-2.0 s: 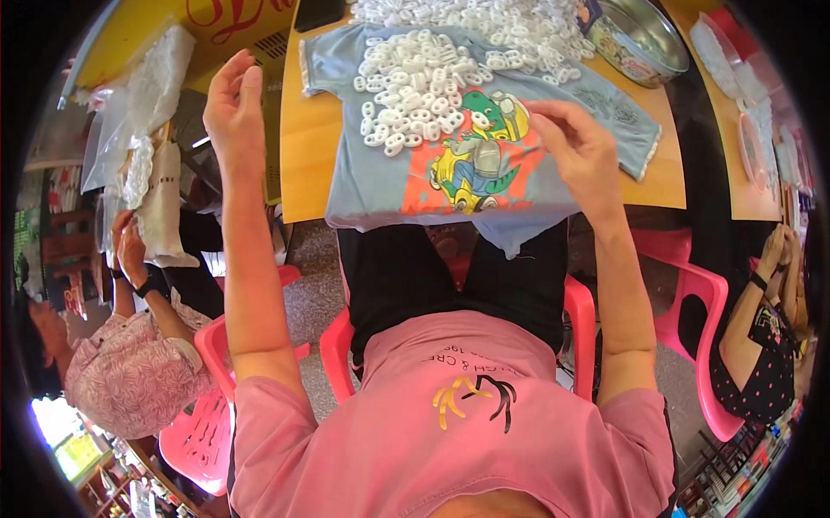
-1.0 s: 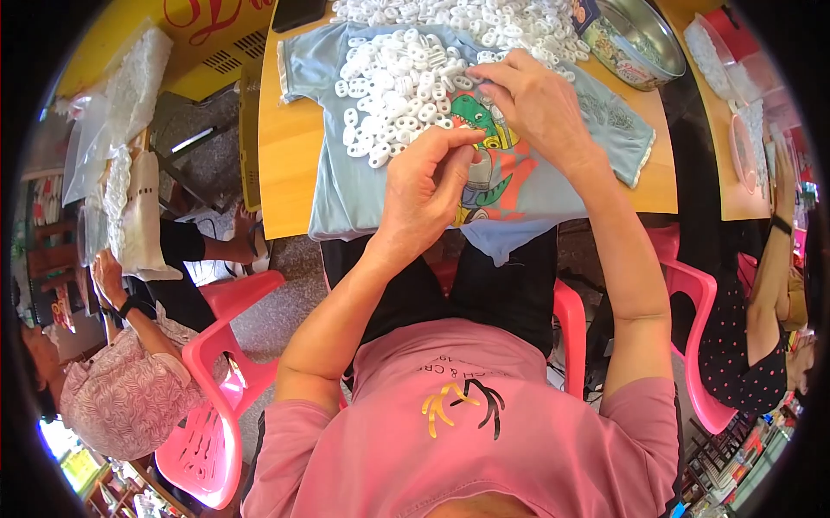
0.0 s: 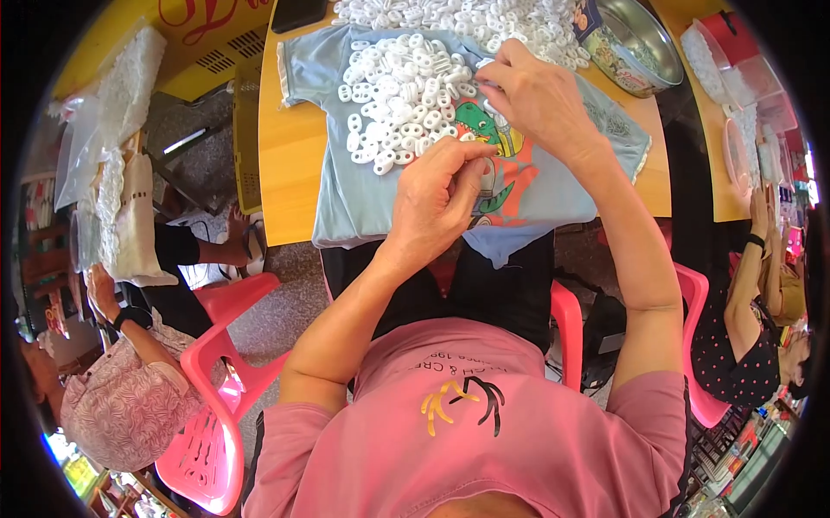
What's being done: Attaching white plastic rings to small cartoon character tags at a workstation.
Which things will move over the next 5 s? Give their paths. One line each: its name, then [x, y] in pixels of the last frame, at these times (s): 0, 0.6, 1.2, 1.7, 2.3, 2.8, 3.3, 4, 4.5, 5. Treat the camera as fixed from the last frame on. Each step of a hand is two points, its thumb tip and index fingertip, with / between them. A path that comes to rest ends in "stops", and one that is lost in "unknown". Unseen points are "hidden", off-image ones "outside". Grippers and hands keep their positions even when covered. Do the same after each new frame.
white oval plastic piece: [482, 85] [493, 118] [517, 148] [525, 159] [525, 170] [509, 151] [515, 155] [510, 147] [521, 151] [521, 151]
left hand: [479, 165]/[488, 153] [479, 142]/[480, 130] [512, 162]/[515, 144] [515, 181]/[522, 159] [521, 174]/[519, 162] [502, 153]/[503, 145] [508, 156]/[508, 151] [510, 152]/[508, 145] [518, 155]/[517, 149] [519, 156]/[516, 153]
right hand: [490, 85]/[489, 76] [509, 117]/[506, 114] [531, 157]/[524, 150] [540, 168]/[533, 158] [544, 174]/[542, 169] [595, 166]/[596, 160] [601, 163]/[606, 158] [603, 151]/[596, 135] [546, 140]/[531, 138] [539, 145]/[530, 143]

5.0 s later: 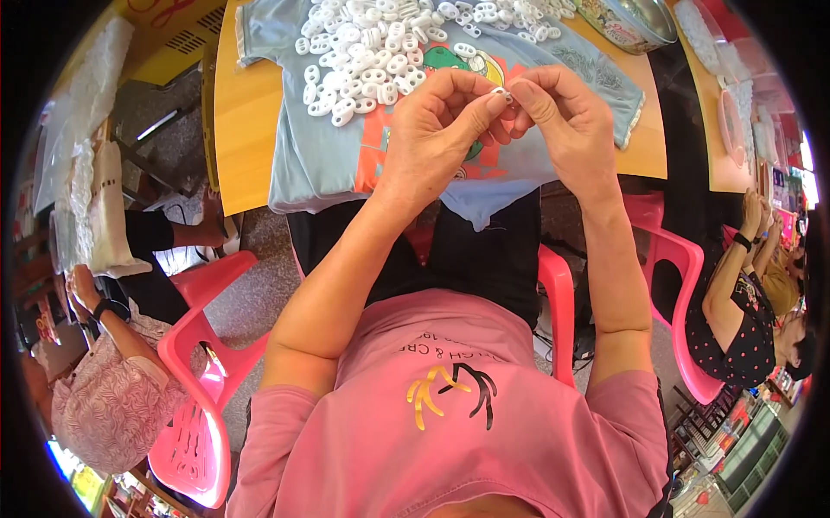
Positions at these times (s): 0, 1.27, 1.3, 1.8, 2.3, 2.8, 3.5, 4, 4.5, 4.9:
white oval plastic piece: [501, 93] [503, 94] [504, 93] [502, 102] [507, 104] [509, 119] [510, 115] [505, 107] [491, 87] [493, 88]
white oval plastic piece: [464, 49] [464, 49] [464, 49] [464, 49] [464, 49] [464, 49] [464, 49] [469, 51] [516, 71] [509, 78]
small metal spring: [510, 98] [514, 100] [513, 100] [515, 104] [517, 109] [518, 111] [520, 114] [515, 105] hidden hidden
left hand: [498, 98]/[496, 97] [500, 95]/[498, 99] [501, 95]/[498, 101] [505, 106]/[499, 113] [509, 108]/[497, 116] [509, 128]/[504, 128] [509, 121]/[502, 120] [504, 111]/[498, 112] [491, 92]/[488, 97] [494, 92]/[489, 100]
right hand: [521, 86]/[511, 86] [521, 92]/[524, 82] [522, 92]/[527, 83] [512, 102]/[515, 97] [526, 108]/[529, 99] [517, 119]/[523, 115] [520, 54]/[507, 56] [483, 54]/[482, 39] [534, 68]/[511, 56] [524, 79]/[503, 65]

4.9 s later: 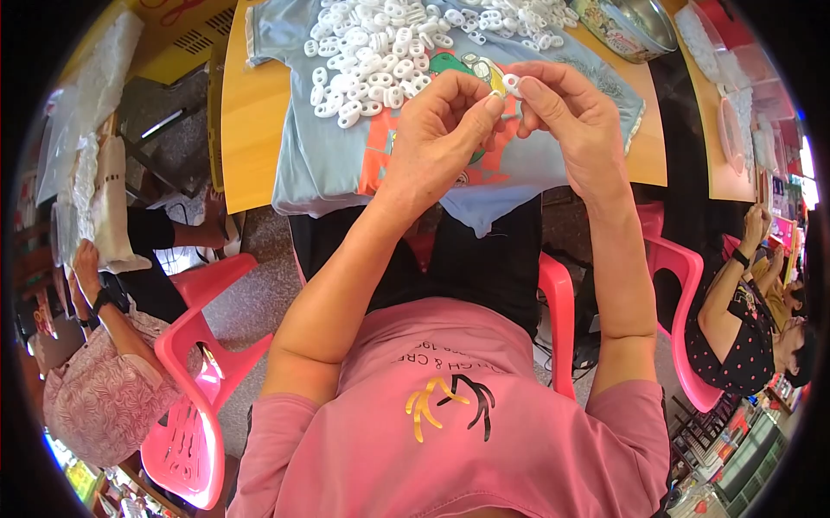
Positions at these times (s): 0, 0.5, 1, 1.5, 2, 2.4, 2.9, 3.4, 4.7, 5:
white oval plastic piece: [497, 95] [493, 91] [501, 91] [488, 94] outside hidden hidden hidden hidden hidden
white oval plastic piece: [512, 84] [500, 86] [507, 88] [481, 94] outside hidden hidden hidden hidden hidden
yellow plastic crate: hidden hidden hidden [207, 125] [207, 125] [207, 125] [207, 125] [207, 125] [225, 170] [210, 156]
left hand: [497, 98]/[493, 106] [493, 98]/[489, 106] [505, 97]/[499, 95] [499, 103]/[518, 98] [431, 57]/[477, 45] [474, 75]/[503, 69] [538, 199]/[518, 191] [222, 147]/[221, 147] [274, 251]/[269, 238] [231, 240]/[229, 231]
right hand: [526, 86]/[506, 72] [513, 92]/[505, 76] [520, 92]/[507, 72] [507, 104]/[502, 52] outside outside [505, 84]/[493, 72] [521, 87]/[508, 76] [500, 89]/[492, 84] [473, 88]/[470, 71]

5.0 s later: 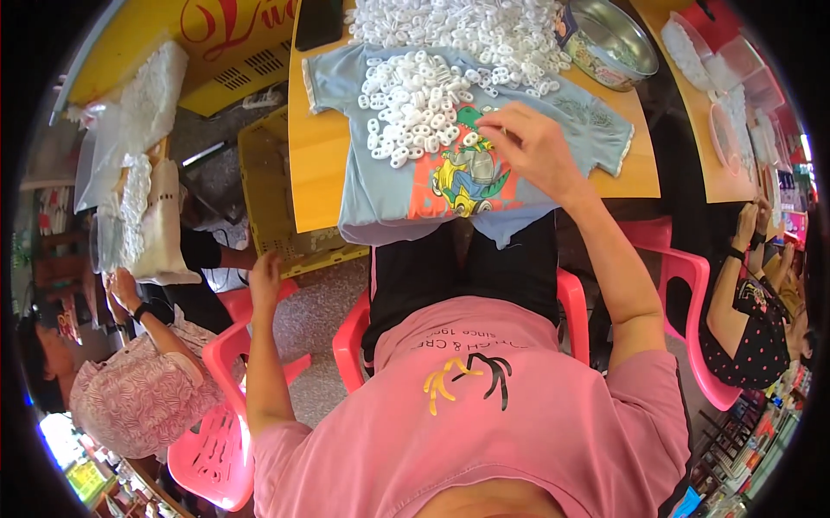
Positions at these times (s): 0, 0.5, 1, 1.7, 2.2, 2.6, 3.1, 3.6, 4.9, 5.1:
white oval plastic piece: hidden hidden hidden [494, 95] [493, 99] [494, 146] [528, 154] [527, 162] [527, 155] [525, 153]
left hand: [277, 264]/[275, 256] [287, 214]/[292, 196] [465, 196]/[486, 175] [486, 155]/[498, 145] [478, 146]/[486, 135] [488, 158]/[490, 149] [523, 154]/[522, 154] [521, 162]/[523, 161] [521, 155]/[522, 157] [519, 152]/[522, 154]
right hand: [488, 133]/[485, 119] [477, 139]/[482, 130] [466, 104]/[474, 97] [495, 97]/[498, 93] [497, 106]/[504, 99] [504, 153]/[501, 149] [591, 137]/[590, 133] [556, 118]/[557, 113] [551, 110]/[556, 108] [563, 112]/[567, 109]

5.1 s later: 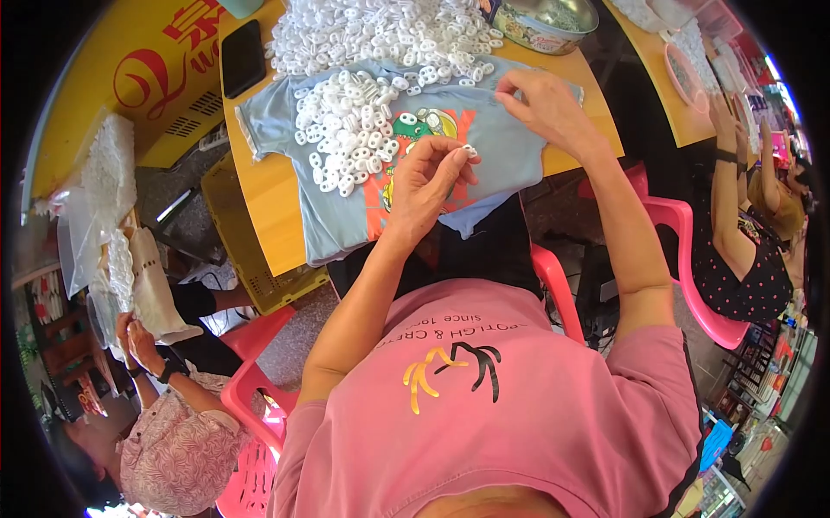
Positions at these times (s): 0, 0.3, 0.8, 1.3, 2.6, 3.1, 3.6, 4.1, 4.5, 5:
white oval plastic piece: [469, 150] [467, 149] [466, 150] [468, 149] [464, 149] [463, 149] [462, 145] [460, 143] [458, 142] [453, 139]
small metal spring: hidden hidden hidden hidden hidden [502, 108] [473, 139] [468, 137] stops
left hand: [462, 152]/[467, 152] [462, 151]/[465, 151] [459, 150]/[462, 150] [459, 152]/[463, 151] [457, 151]/[462, 150] [455, 150]/[459, 148] [452, 146]/[455, 144] stops
right hand: [504, 96]/[509, 91] [507, 106]/[509, 99] [503, 116]/[506, 110] [501, 123]/[505, 118] [511, 103]/[502, 100] [516, 105]/[498, 100] [483, 127]/[474, 131] unknown

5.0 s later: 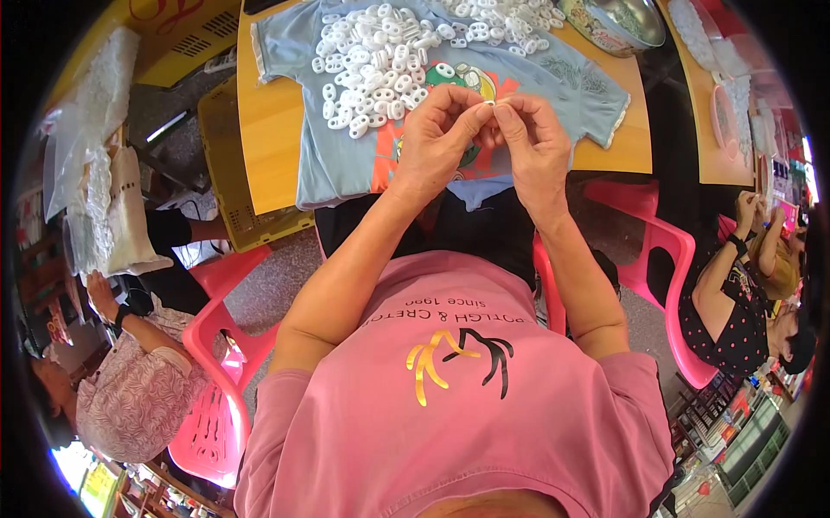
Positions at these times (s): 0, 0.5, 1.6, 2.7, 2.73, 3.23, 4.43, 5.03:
white oval plastic piece: [490, 105] [494, 108] [492, 120] [485, 118] [485, 118] [493, 120] [467, 89] [471, 91]
white oval plastic piece: [445, 70] [445, 70] [445, 70] [445, 70] [445, 70] [445, 70] [479, 53] [496, 83]
small metal spring: [503, 107] [504, 110] [500, 127] hidden hidden hidden hidden hidden
left hand: [484, 107]/[485, 108] [488, 106]/[488, 110] [487, 121]/[488, 132] [480, 117]/[478, 132] [481, 117]/[479, 132] [484, 123]/[488, 131] [461, 93]/[471, 108] [463, 89]/[480, 86]
right hand: [502, 109]/[500, 102] [520, 109]/[519, 97] [509, 128]/[515, 123] [503, 125]/[512, 126] [504, 125]/[513, 127] [502, 128]/[505, 125] [490, 50]/[480, 54] [504, 83]/[496, 72]

